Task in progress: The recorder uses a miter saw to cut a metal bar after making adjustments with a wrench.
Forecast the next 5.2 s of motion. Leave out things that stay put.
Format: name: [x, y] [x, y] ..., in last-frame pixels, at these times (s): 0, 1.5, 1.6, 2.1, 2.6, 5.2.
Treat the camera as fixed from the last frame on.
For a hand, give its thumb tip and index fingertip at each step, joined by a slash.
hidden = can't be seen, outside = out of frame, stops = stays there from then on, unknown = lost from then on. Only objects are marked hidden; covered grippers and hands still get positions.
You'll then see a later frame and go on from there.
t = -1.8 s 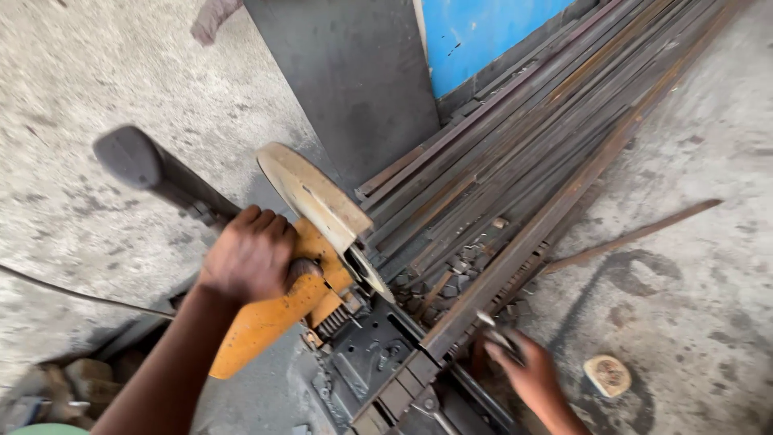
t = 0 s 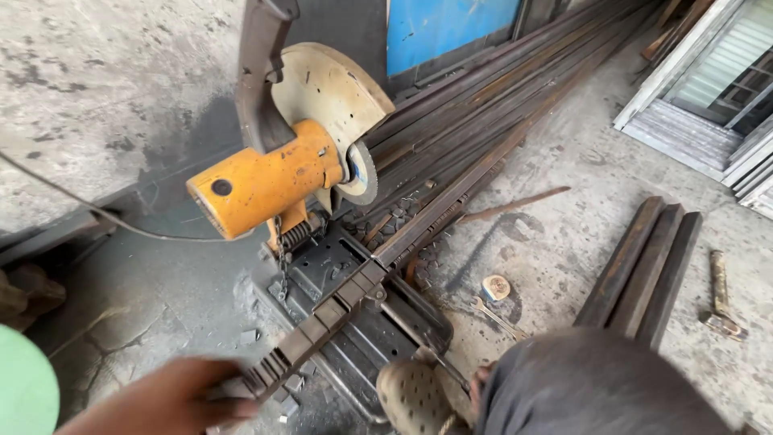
long rusty metal bar: [465, 184] [465, 184] [478, 188] [477, 191] [478, 191] [467, 204]
left hand: [252, 401]/[249, 372] [422, 259]/[412, 245] [421, 262]/[412, 247] [430, 261]/[412, 245] [428, 262]/[420, 250] [393, 322]/[383, 303]
right hand: [472, 408]/[473, 410] [417, 380]/[420, 382] [412, 382]/[416, 384] [411, 377]/[412, 376] [427, 354]/[425, 349] [468, 327]/[462, 323]

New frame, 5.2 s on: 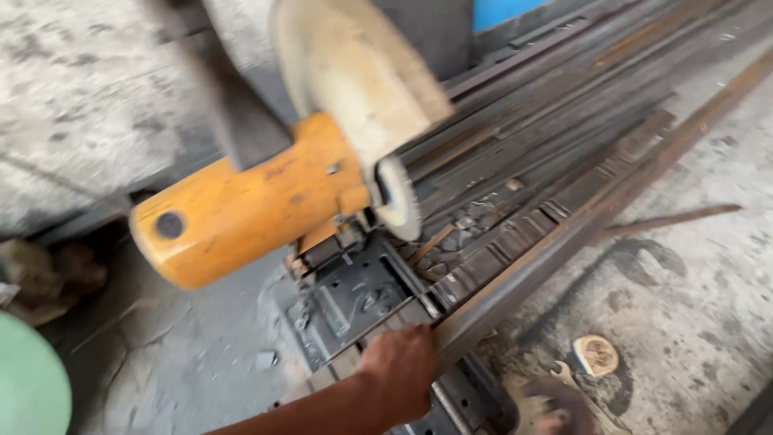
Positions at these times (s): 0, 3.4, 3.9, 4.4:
long rusty metal bar: [562, 242] hidden outside outside

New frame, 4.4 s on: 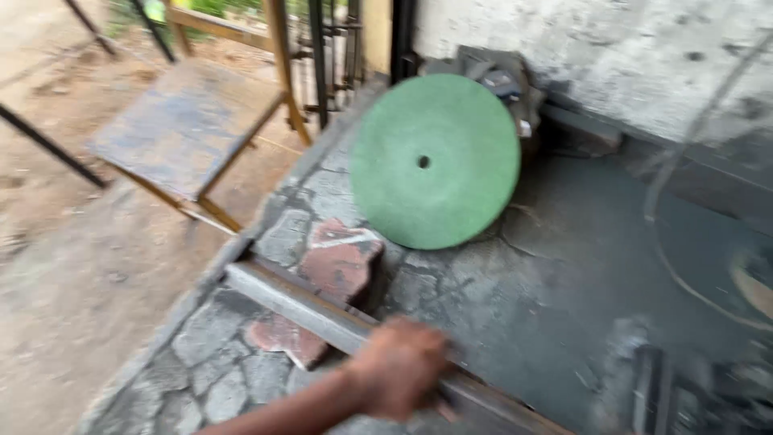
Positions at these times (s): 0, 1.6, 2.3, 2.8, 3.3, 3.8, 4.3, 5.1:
long rusty metal bar: [350, 332] hidden outside outside outside outside outside outside
right hand: outside/[572, 417] outside outside unknown

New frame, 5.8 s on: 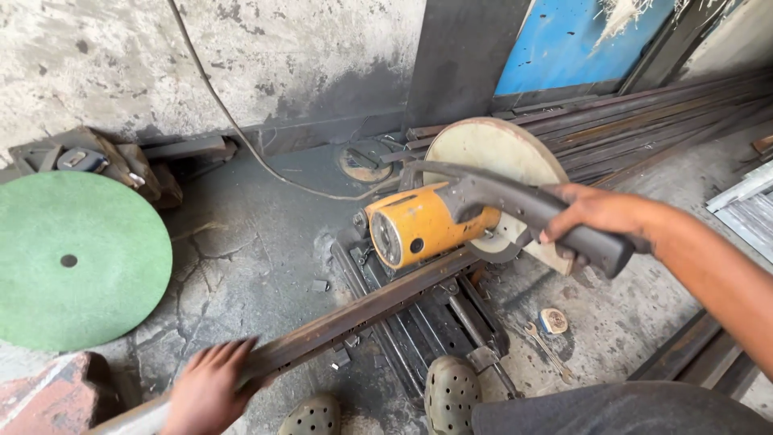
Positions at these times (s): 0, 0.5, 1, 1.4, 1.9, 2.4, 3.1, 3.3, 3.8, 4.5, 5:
orange miter saw: [453, 220] [439, 207] [430, 199] [432, 195] [427, 199] [427, 215] [423, 217] [425, 218] [423, 221] [422, 220] [433, 207]
long rusty metal bar: [356, 317] [350, 314] [306, 310] [332, 295] [360, 281] [349, 287] [346, 290] [347, 290] [341, 291] [340, 289] [356, 288]
left hand: [261, 382]/[249, 332] [315, 347]/[306, 313] [260, 347]/[246, 329] [320, 258]/[294, 246] [311, 286]/[316, 279] [322, 281]/[310, 290] [309, 296]/[329, 280] [310, 294]/[330, 280] [309, 296]/[320, 289] [304, 296]/[325, 283] [308, 281]/[293, 297]

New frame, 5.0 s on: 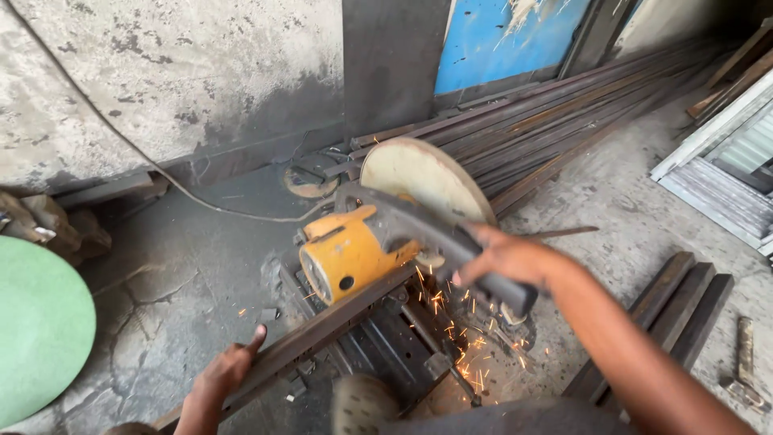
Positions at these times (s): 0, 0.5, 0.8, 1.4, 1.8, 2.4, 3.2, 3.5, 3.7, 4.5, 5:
orange miter saw: [377, 244] [383, 252] [378, 255] [374, 261] stops
long rusty metal bar: [314, 332] [329, 329] [326, 333] [301, 340] [300, 337] [303, 339] [299, 336] stops
left hand: [256, 336]/[244, 354] [231, 366]/[244, 351] [232, 372]/[251, 348] [276, 331]/[255, 357] [262, 353]/[277, 332] [266, 350]/[282, 330] [256, 356]/[278, 327] [256, 355]/[278, 325] [261, 351]/[277, 326] [265, 339]/[262, 339] [256, 350]/[276, 324]
right hand: [458, 285]/[453, 233] [470, 318]/[475, 256] [466, 321]/[472, 263] [471, 326]/[474, 263] [479, 324]/[478, 267] stops

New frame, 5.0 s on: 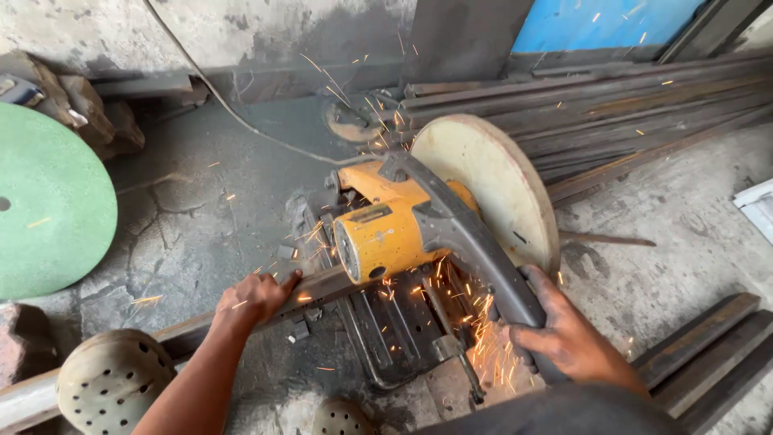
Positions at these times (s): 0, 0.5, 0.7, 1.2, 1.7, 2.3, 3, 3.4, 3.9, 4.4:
left hand: [277, 293]/[302, 273] [276, 290]/[303, 270] [277, 293]/[301, 271] [280, 290]/[303, 272] [283, 292]/[302, 273] [295, 280]/[288, 284] [278, 296]/[305, 270] [278, 294]/[306, 268] [292, 281]/[292, 278] [283, 295]/[308, 272]
right hand: [518, 334]/[530, 273] [519, 334]/[534, 279] [521, 333]/[533, 279] [516, 337]/[531, 278] [518, 334]/[532, 277] [515, 334]/[525, 273] [510, 332]/[527, 279] [521, 349]/[515, 315] [514, 339]/[532, 280] [505, 340]/[527, 285]

